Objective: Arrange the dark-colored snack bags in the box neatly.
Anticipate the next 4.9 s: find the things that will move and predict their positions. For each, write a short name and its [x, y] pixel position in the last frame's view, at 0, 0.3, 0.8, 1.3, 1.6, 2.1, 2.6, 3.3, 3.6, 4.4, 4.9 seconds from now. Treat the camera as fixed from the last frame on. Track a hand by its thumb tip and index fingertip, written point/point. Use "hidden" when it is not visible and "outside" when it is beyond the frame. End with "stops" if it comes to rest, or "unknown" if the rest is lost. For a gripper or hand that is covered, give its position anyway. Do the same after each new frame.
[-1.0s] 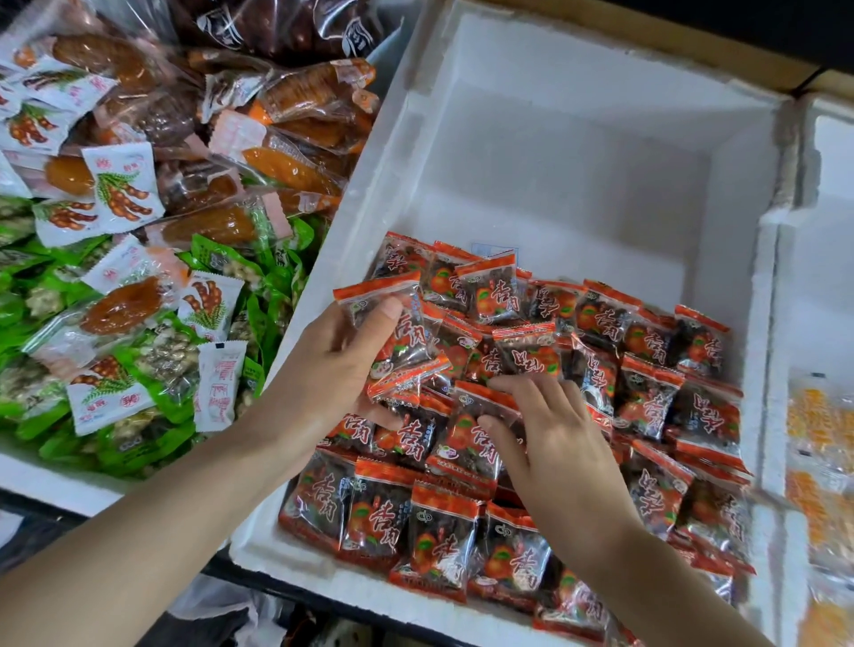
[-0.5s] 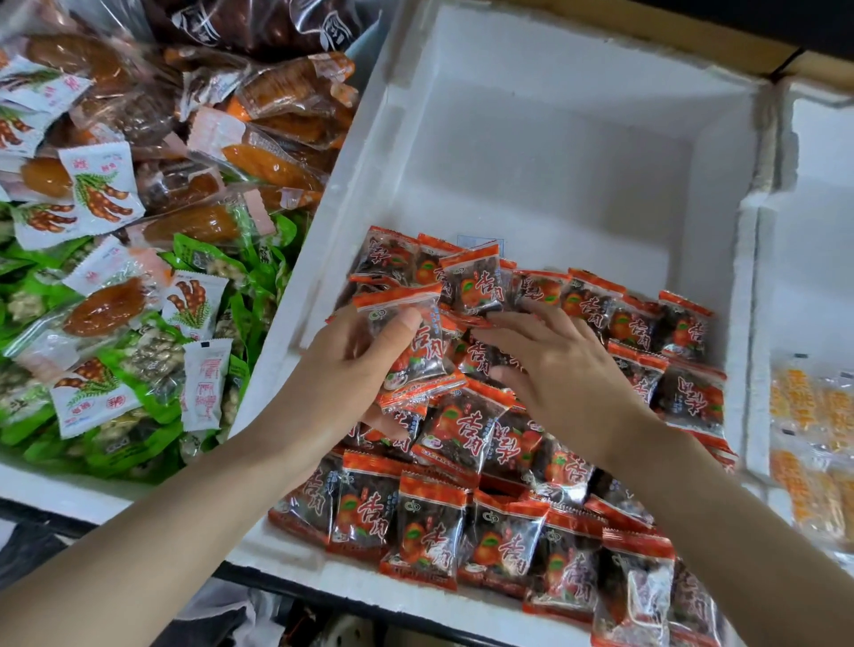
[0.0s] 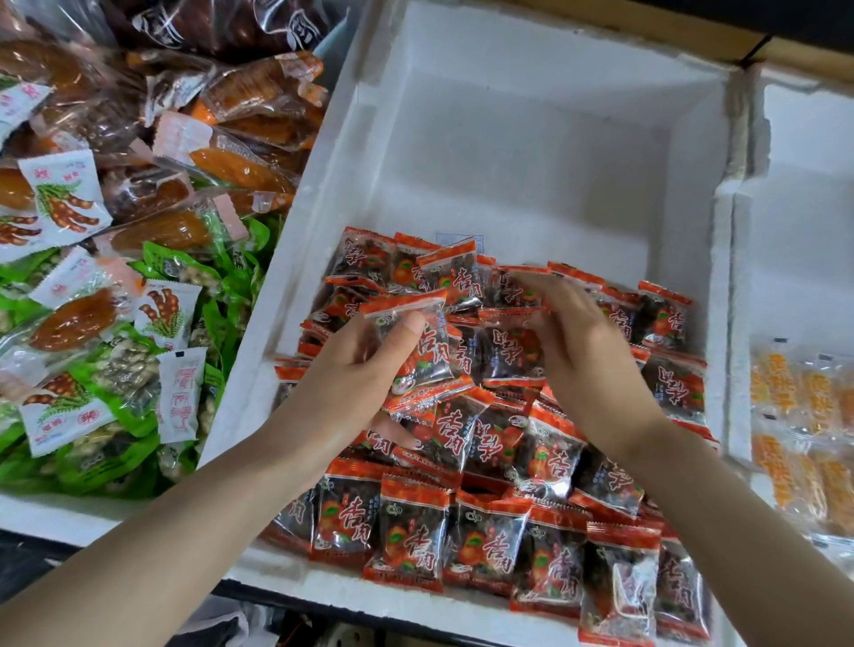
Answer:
dark snack bag with red edges: [416, 344] [455, 358] [467, 328] [384, 219] [401, 251] [418, 263] stops
dark snack bag with red edges: hidden hidden [600, 355] [517, 249] [457, 276] [489, 271] [492, 271] [565, 375] [541, 436] [309, 509] [352, 514]
left hand: [422, 299]/[421, 296] [485, 327]/[487, 334] [470, 322]/[481, 315] [390, 210]/[375, 208] [403, 243]/[404, 209] [421, 254]/[428, 228] [428, 238]/[444, 224] [522, 380]/[526, 311] [551, 456]/[540, 432] [290, 546]/[290, 473] [272, 582]/[282, 495]
right hand: [538, 313]/[517, 270] [532, 382]/[517, 311] [631, 349]/[619, 344] [526, 225]/[531, 202] [438, 248]/[455, 235] [482, 241]/[490, 231] [496, 233]/[494, 217] [586, 360]/[584, 329] [544, 430]/[538, 435] [310, 474]/[309, 452] [387, 543]/[389, 457]

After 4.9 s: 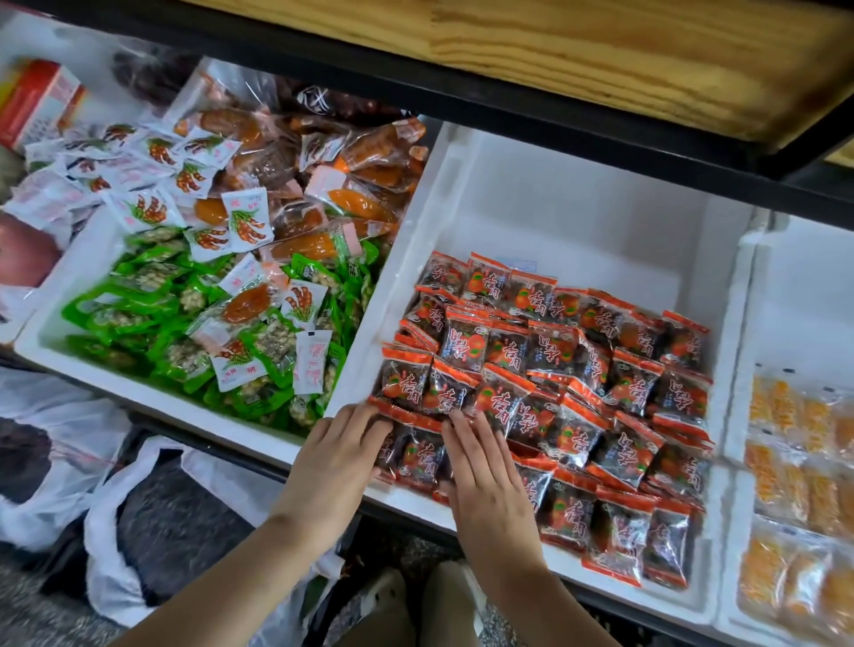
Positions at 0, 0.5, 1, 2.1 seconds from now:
left hand: [367, 496]/[380, 436] [403, 469]/[400, 412] [455, 386]/[454, 333] [540, 369]/[579, 344]
right hand: [449, 479]/[456, 419] [470, 428]/[498, 371] [520, 386]/[527, 334] [592, 395]/[582, 345]

